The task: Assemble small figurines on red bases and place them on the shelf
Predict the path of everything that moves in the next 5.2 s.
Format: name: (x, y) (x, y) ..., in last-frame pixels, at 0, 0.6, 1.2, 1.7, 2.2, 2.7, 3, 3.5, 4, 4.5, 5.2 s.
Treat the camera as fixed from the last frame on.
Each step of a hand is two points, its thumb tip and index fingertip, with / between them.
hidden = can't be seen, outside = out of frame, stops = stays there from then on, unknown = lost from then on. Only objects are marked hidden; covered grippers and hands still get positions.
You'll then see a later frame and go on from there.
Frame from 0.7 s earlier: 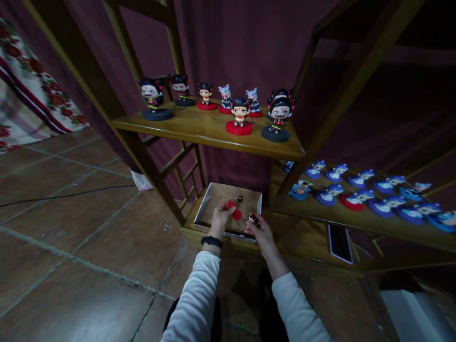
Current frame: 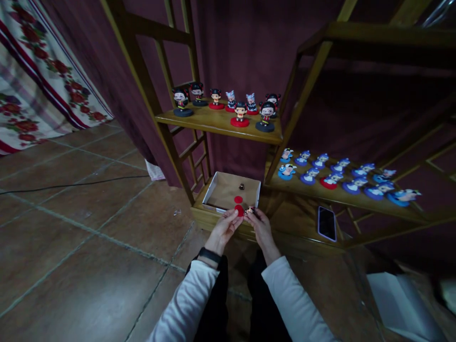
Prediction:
red round base: (239, 211) (242, 220) (240, 224) (239, 223) (238, 223) (238, 224) (238, 226) (240, 230) (243, 238) (244, 235) (243, 240)
small black-haired figurine: (251, 211) (251, 220) (248, 223) (246, 223) (245, 222) (245, 221) (243, 223) (241, 223) (245, 229) stops
left hand: (238, 213)/(237, 211) (239, 219)/(240, 220) (237, 222)/(239, 224) (237, 223)/(238, 226) (237, 224)/(237, 227) (237, 224)/(236, 227) (239, 226)/(235, 227) (241, 230)/(239, 228) (244, 234)/(242, 231) stops
right hand: (250, 214)/(251, 210) (248, 222)/(249, 217) (245, 226)/(246, 220) (243, 227)/(244, 221) (243, 225)/(243, 220) (243, 224)/(242, 220) (242, 227)/(241, 218) (241, 231)/(241, 224) (246, 237)/(245, 231) (249, 233)/(247, 230) (246, 238)/(247, 235)

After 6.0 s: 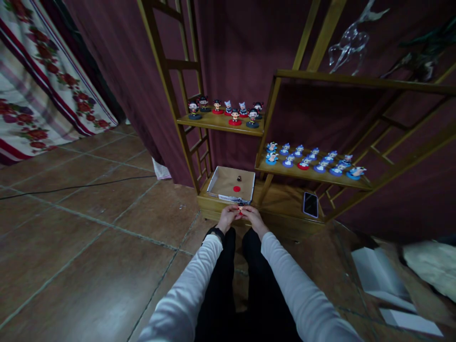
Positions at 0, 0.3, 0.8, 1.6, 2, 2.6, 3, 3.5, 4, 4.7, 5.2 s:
red round base: (240, 214) (240, 212) (238, 211) (238, 210) (241, 204) (241, 210) (240, 209) (240, 209) (241, 209) (240, 205) (239, 206)

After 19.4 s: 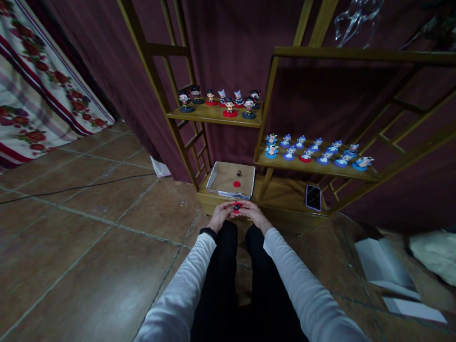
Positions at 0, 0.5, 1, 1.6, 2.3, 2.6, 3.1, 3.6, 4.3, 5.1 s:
left hand: (237, 207)/(237, 204) (239, 209)/(240, 204) (241, 210)/(239, 209) (240, 209)/(240, 207) (239, 208)/(239, 206) (242, 211)/(240, 207) (245, 211)/(242, 205) stops

